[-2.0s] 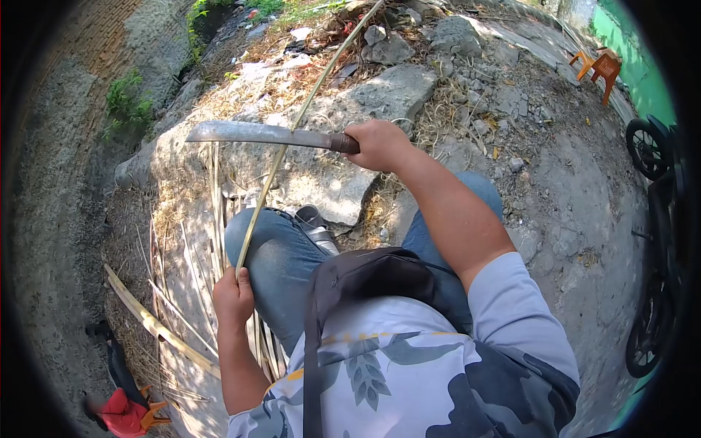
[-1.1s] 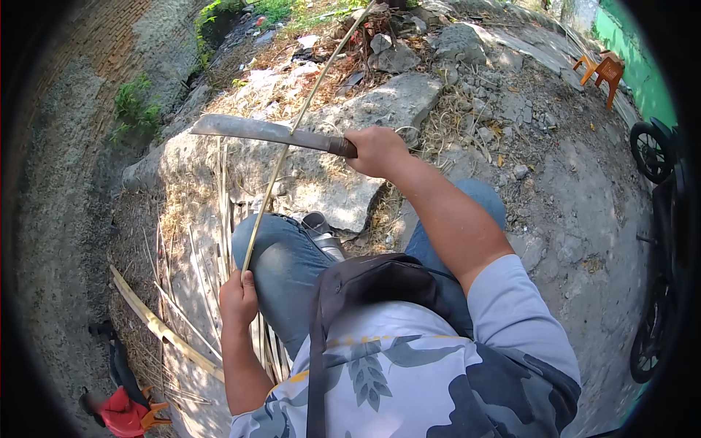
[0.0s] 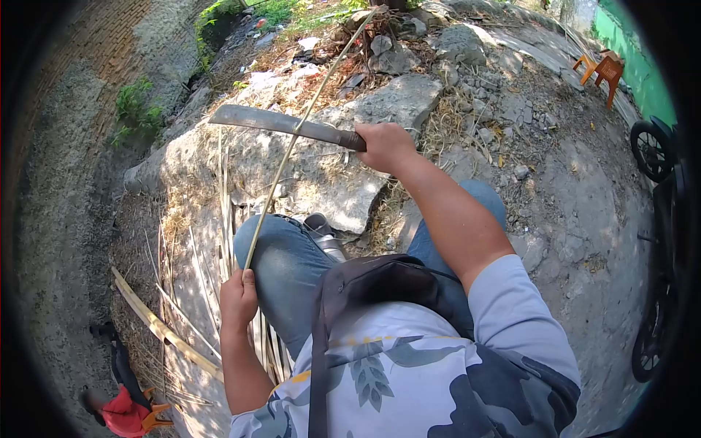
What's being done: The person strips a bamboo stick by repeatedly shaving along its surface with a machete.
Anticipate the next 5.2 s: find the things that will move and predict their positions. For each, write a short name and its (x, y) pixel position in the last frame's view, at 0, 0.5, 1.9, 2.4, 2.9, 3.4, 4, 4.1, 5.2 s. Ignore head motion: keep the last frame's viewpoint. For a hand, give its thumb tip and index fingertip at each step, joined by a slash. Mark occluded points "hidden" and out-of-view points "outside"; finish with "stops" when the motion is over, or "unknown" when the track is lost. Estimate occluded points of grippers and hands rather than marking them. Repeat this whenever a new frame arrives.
machete with dark handle: (291, 125) (260, 206) (286, 131) (279, 189) (279, 162) (273, 186) (282, 176) (290, 164) (308, 174)
long pale bamboo strip: (291, 145) (284, 141) (232, 205) (270, 178) (266, 187) (265, 190) (279, 161) (292, 148) (311, 138)
left hand: (250, 268)/(247, 285) (245, 275)/(246, 290) (217, 358)/(226, 376) (237, 331)/(242, 348) (236, 335)/(240, 352) (235, 337)/(236, 355) (240, 313)/(247, 329) (243, 301)/(250, 319) (247, 282)/(252, 292)
right hand: (359, 151)/(365, 141) (331, 185)/(331, 178) (356, 162)/(356, 151) (357, 183)/(352, 176) (353, 175)/(350, 166) (348, 188)/(343, 180) (362, 178)/(359, 170) (374, 169)/(372, 160) (385, 181)/(384, 171)

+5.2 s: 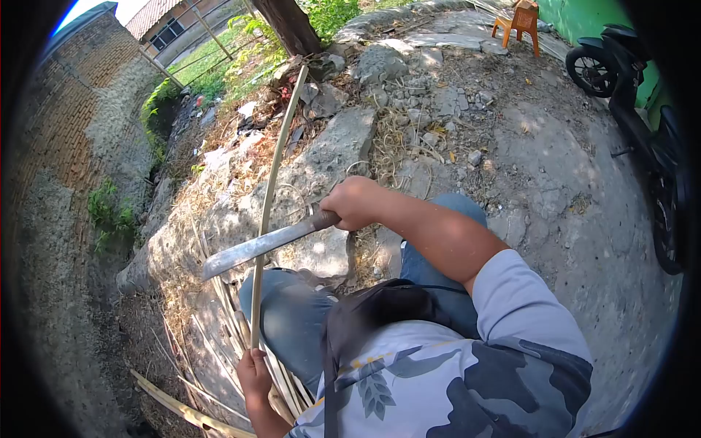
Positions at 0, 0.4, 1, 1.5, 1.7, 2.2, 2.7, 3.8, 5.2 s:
machete with dark handle: (273, 240) (273, 194) (263, 230) (268, 213) (266, 262) (270, 218) (275, 188) (265, 212) (286, 171)
long pale bamboo strip: (267, 206) (266, 212) (264, 207) (272, 204) (273, 203) (279, 198) (279, 200) (280, 200) (287, 201)
left hand: (254, 348)/(262, 356) (251, 353)/(257, 362) (253, 343)/(258, 353) (253, 336)/(258, 345) (255, 337)/(259, 345) (257, 333)/(259, 344) (258, 329)/(258, 340) (258, 326)/(259, 335) (259, 325)/(260, 333)
right hand: (341, 222)/(337, 214) (344, 199)/(340, 195) (335, 222)/(330, 215) (336, 209)/(334, 204) (329, 229)/(325, 224) (338, 212)/(335, 206) (342, 194)/(341, 188) (329, 219)/(332, 210) (343, 191)/(349, 182)

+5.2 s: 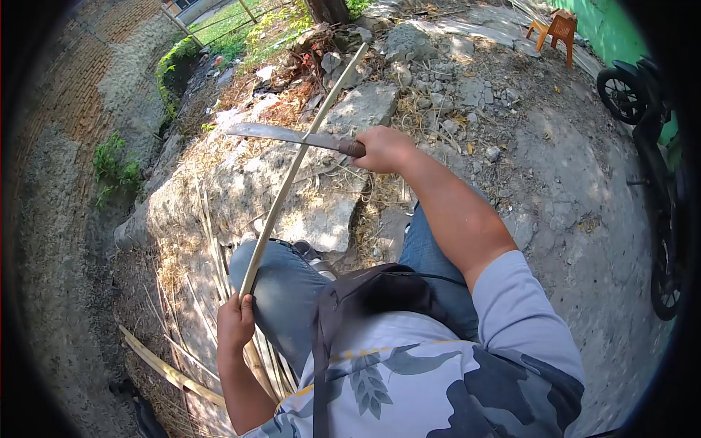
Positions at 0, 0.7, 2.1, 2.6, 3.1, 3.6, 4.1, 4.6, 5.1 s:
machete with dark handle: (297, 137) (298, 123) (300, 143) (299, 143) (273, 221) (365, 92) (306, 104) (270, 209) (271, 218)
long pale bamboo strip: (294, 169) (295, 161) (276, 208) (268, 221) (273, 213) (259, 231) (254, 188) (277, 189) (288, 193)
left hand: (249, 295)/(248, 303) (249, 293)/(248, 302) (230, 351)/(232, 360) (232, 364)/(235, 373) (235, 359)/(237, 368) (227, 376)/(228, 381) (257, 335)/(259, 341) (265, 332)/(268, 338) (256, 329)/(264, 343)
right hand: (354, 166)/(362, 157) (357, 159)/(363, 150) (367, 159)/(366, 152) (365, 160)/(362, 155) (344, 201)/(341, 192) (392, 136)/(400, 132) (350, 152)/(361, 146) (340, 197)/(341, 187) (339, 204)/(340, 194)

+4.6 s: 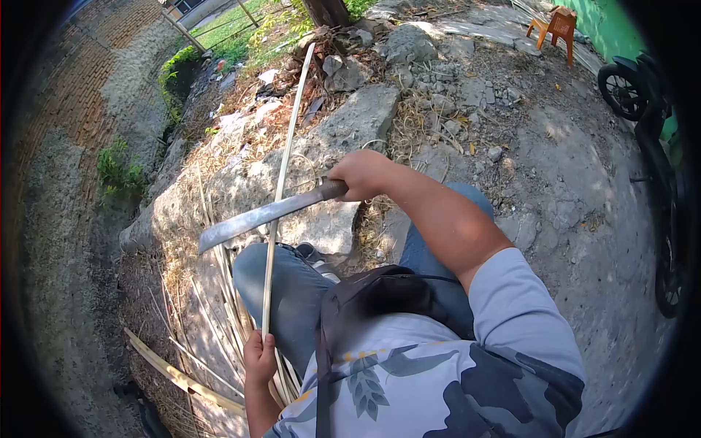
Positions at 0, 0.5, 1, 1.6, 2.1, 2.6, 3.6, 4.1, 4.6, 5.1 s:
machete with dark handle: (273, 211) (274, 220) (272, 224) (265, 209) (275, 168) (257, 231) (250, 260) (252, 260) (250, 259) (266, 198)
long pale bamboo strip: (279, 192) (290, 195) (283, 187) (277, 182) (282, 185) (305, 227) (286, 264) (288, 265) (294, 245) (261, 203)
left hand: (269, 334)/(272, 339) (260, 331)/(267, 344) (260, 323)/(268, 340) (259, 324)/(269, 340) (260, 322)/(269, 337) (257, 335)/(253, 346) unknown
right hand: (342, 199)/(343, 189) (340, 206)/(342, 196) (345, 201)/(341, 194) (339, 194)/(339, 185) (348, 175)/(349, 164) (325, 222)/(305, 208) (307, 239)/(301, 228) (311, 241)/(305, 229) (311, 237)/(305, 228) (340, 188)/(339, 177)

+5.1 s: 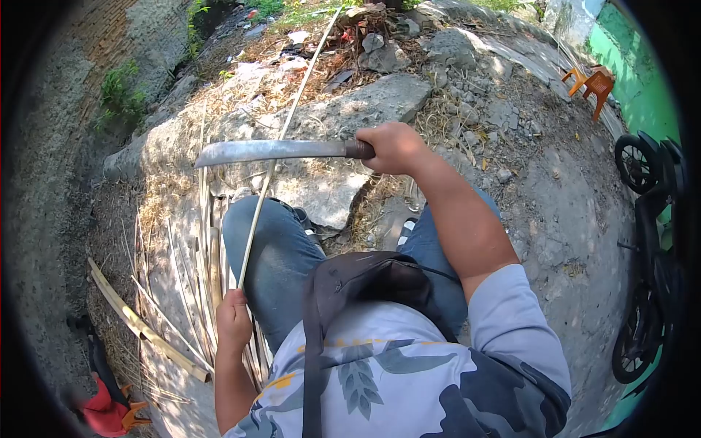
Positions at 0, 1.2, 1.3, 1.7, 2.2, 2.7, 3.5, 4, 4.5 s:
machete with dark handle: (286, 149) (307, 94) (313, 97) (274, 207) (325, 68) (315, 104) (330, 106) (276, 198) (477, 90)
long pale bamboo strip: (276, 153) (292, 132) (298, 131) (298, 133) (294, 125) (276, 170) (274, 186) (267, 182) (233, 204)
left hand: (238, 290)/(245, 302) (236, 281)/(241, 295) (237, 276)/(242, 290) (237, 278)/(241, 294) (236, 277)/(240, 294) (214, 326)/(216, 342) (206, 331)/(209, 347) (211, 334)/(214, 350) (201, 347)/(206, 361)
right hand: (367, 161)/(368, 149) (381, 132)/(386, 124) (387, 131)/(392, 123) (351, 180)/(349, 173) (385, 126)/(390, 119) (389, 137)/(388, 130) (397, 139)/(397, 132) (358, 182)/(352, 175) (449, 97)/(453, 103)

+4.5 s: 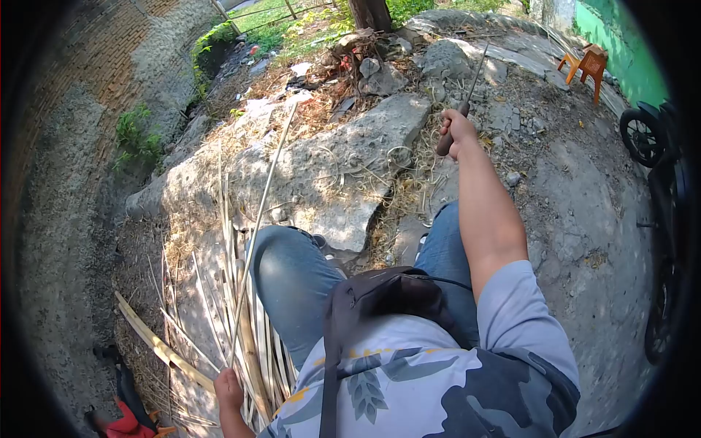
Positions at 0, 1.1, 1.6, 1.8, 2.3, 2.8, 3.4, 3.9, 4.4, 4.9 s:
machete with dark handle: (467, 100) (271, 221) (286, 154) (276, 229) (261, 215) (293, 127) (327, 103) (305, 132) (288, 218) (280, 225)
long pale bamboo strip: (254, 235) (309, 168) (290, 170) (302, 159) (297, 137) (292, 145) (315, 165) (306, 171) (306, 168) (296, 163)
left hand: (229, 368)/(234, 381) (272, 287)/(261, 306) (263, 297)/(257, 312) (270, 288)/(263, 305) (276, 260)/(273, 277) (269, 277)/(267, 294) (275, 294)/(266, 310) (273, 301)/(268, 314) (266, 299)/(269, 316) (267, 296)/(270, 313)
right hand: (442, 112)/(446, 117) (347, 199)/(346, 192) (363, 172)/(366, 165) (351, 201)/(351, 193) (340, 200)/(341, 192) (362, 165)/(365, 156) (378, 153)/(379, 144) (372, 166)/(374, 159) (357, 191)/(356, 185) (353, 204)/(351, 198)

